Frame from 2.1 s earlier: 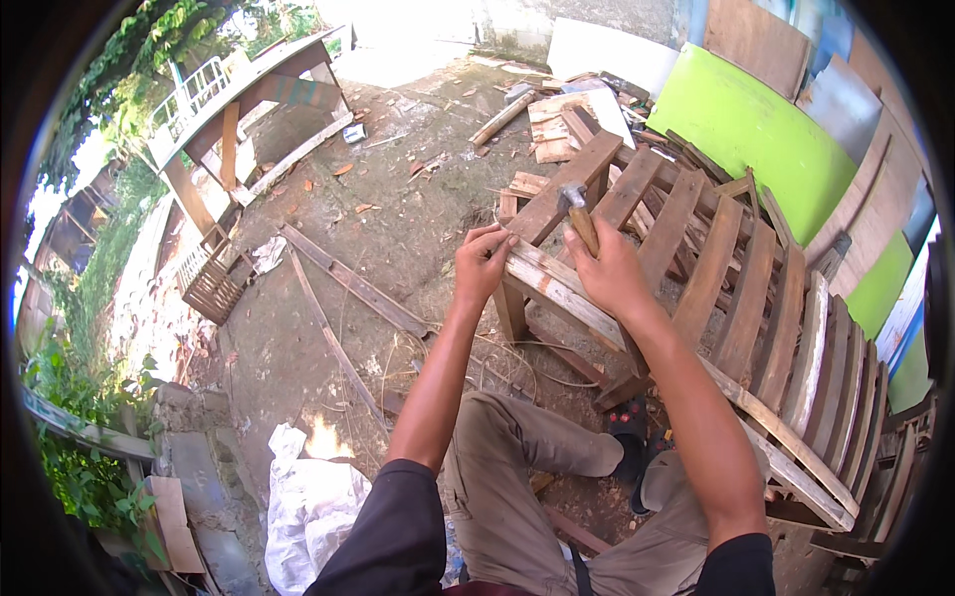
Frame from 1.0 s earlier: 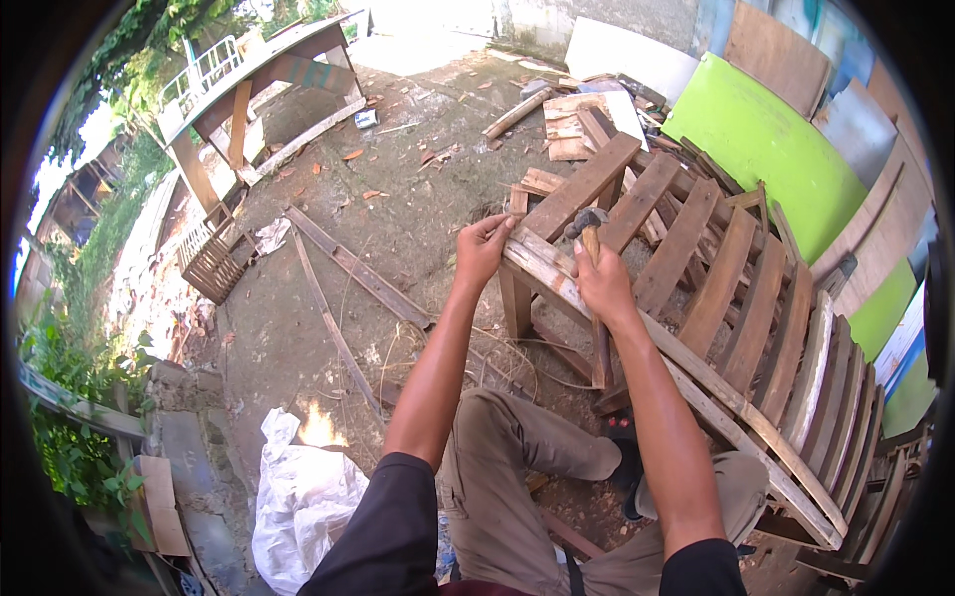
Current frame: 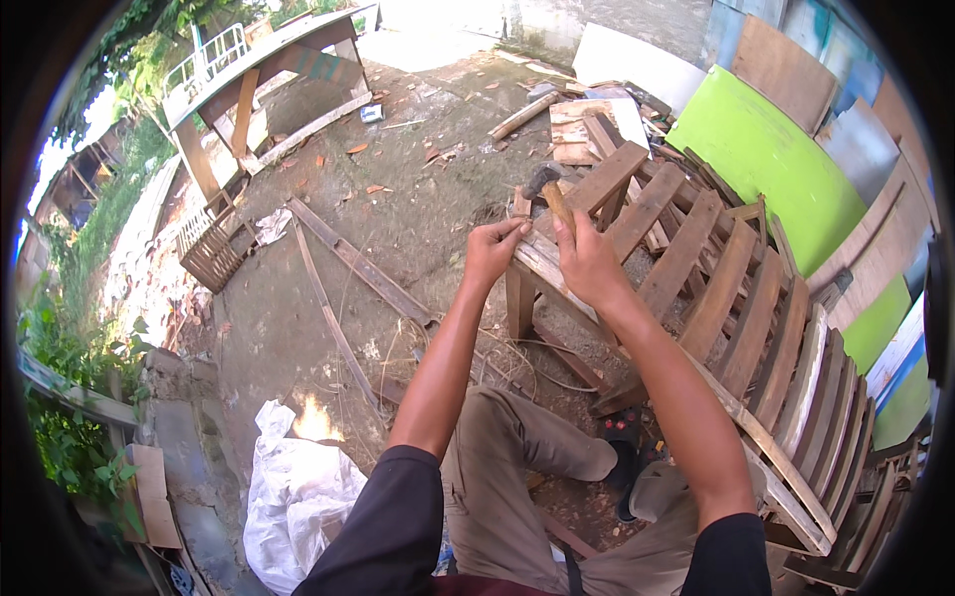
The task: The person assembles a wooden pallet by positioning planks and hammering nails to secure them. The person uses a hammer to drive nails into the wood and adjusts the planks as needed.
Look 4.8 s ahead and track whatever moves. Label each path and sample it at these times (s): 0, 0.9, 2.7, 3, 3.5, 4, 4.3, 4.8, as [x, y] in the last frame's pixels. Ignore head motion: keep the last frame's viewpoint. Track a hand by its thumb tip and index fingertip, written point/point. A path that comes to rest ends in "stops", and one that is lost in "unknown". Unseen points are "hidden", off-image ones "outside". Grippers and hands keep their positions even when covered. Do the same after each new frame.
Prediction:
claw hammer with wooden handle: [564, 215] [564, 210] [567, 214] [556, 229] [553, 227] [586, 231] [576, 239] [569, 225]
right hand: [557, 221]/[563, 223] [558, 211]/[570, 219] [559, 229]/[572, 245] [554, 232]/[567, 247] [551, 235]/[564, 251] [576, 231]/[586, 253] [570, 241]/[582, 256] [565, 233]/[572, 251]

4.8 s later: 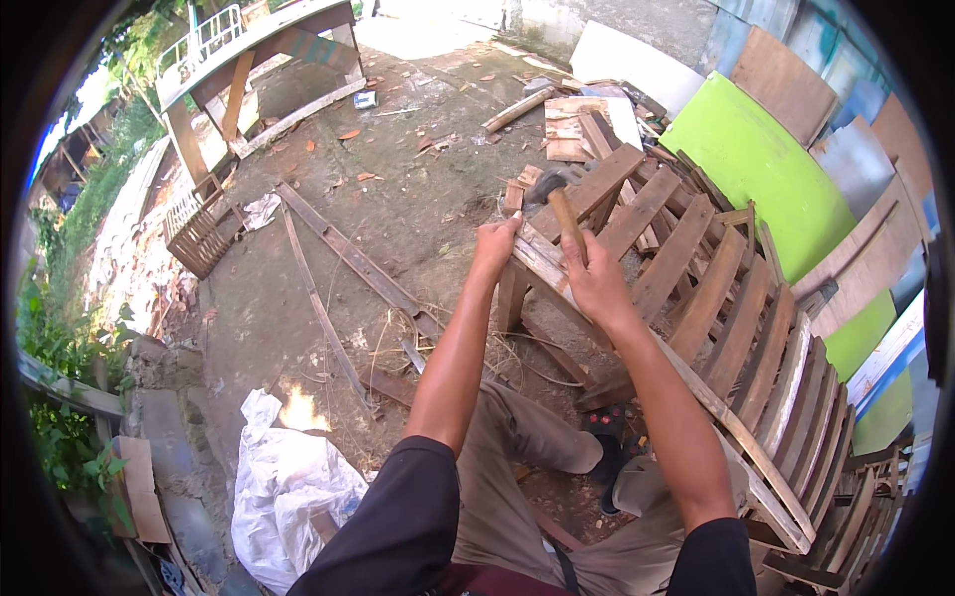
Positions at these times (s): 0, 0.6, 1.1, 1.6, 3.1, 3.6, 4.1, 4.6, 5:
claw hammer with wooden handle: [569, 226] [561, 236] [563, 207] [583, 187] [568, 216] [562, 189] [567, 195] [573, 204] [575, 201]
right hand: [565, 235]/[569, 252] [566, 254]/[576, 262] [561, 230]/[574, 246] [573, 217]/[583, 233] [569, 225]/[574, 243] [563, 204]/[576, 231] [569, 196]/[579, 225] [579, 200]/[587, 230] [578, 208]/[585, 237]

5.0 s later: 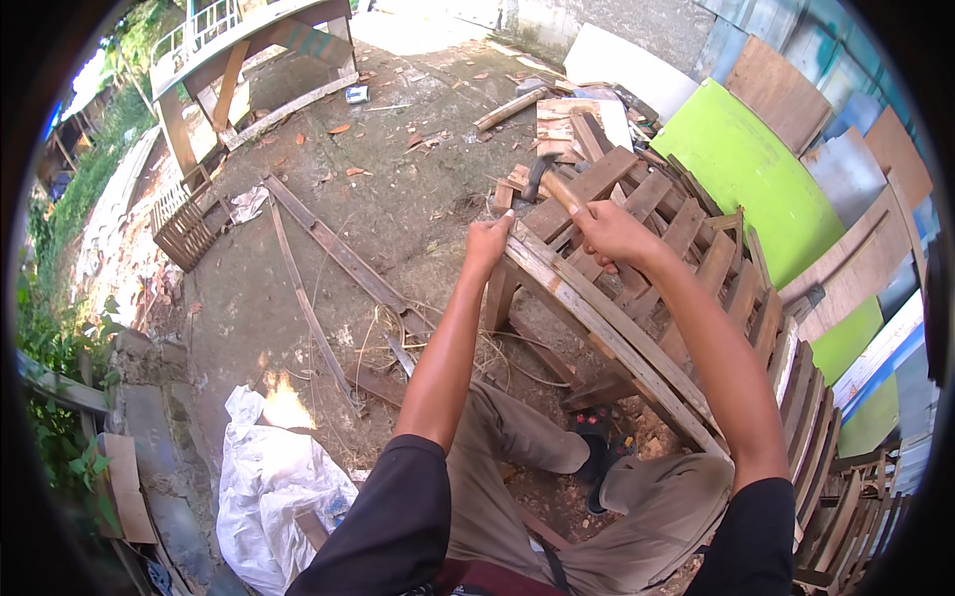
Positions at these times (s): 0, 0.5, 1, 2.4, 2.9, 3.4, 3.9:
claw hammer with wooden handle: [569, 200] [560, 226] [558, 208] [566, 222] [569, 227] [542, 250] [537, 255]
left hand: [511, 214]/[511, 227] [512, 213]/[519, 217] [511, 215]/[516, 218] [508, 216]/[511, 220] [494, 206]/[510, 214] [483, 205]/[504, 215] [487, 204]/[507, 215]
right hand: [572, 206]/[578, 236] [562, 248]/[556, 257] [565, 227]/[557, 252] [564, 251]/[560, 281] [567, 257]/[559, 292] [550, 267]/[548, 296] [544, 281]/[550, 320]

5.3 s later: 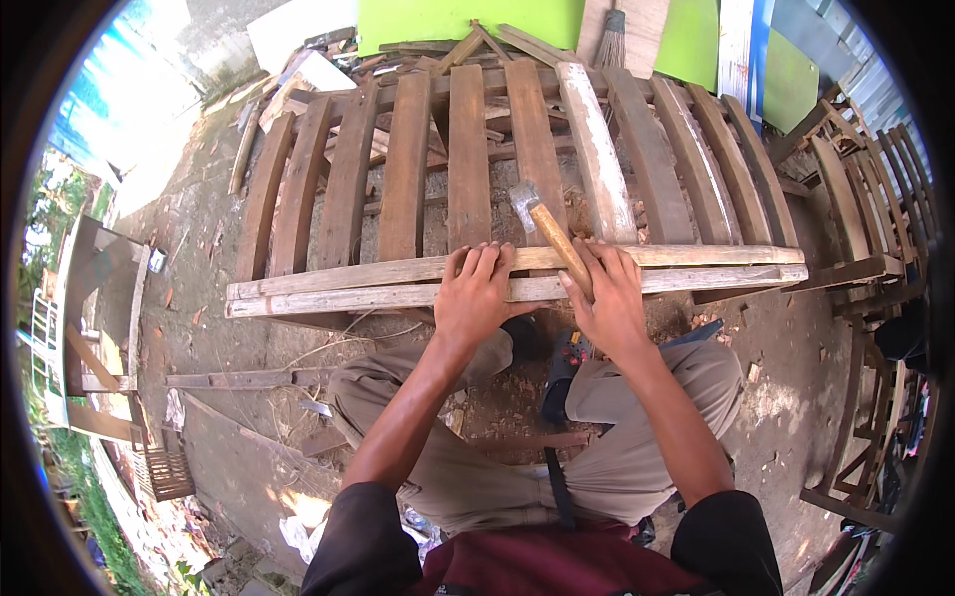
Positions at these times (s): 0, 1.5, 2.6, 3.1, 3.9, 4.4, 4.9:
claw hammer with wooden handle: [558, 243] [520, 277] [562, 271] [761, 407] [665, 440] stops
long thin pale wooden strip: [530, 258] [536, 272] [573, 228] stops
left hand: [534, 305]/[508, 247] [547, 309]/[517, 253] [558, 296]/[529, 238] [732, 395]/[745, 373] [707, 420]/[719, 405] [689, 419]/[700, 404] [713, 446]/[727, 431]
right hand: [568, 279]/[581, 246] [550, 310]/[566, 249] [598, 303]/[609, 252] [743, 420]/[739, 428] [622, 434]/[628, 425] [619, 409]/[622, 412] [615, 411]/[624, 403]

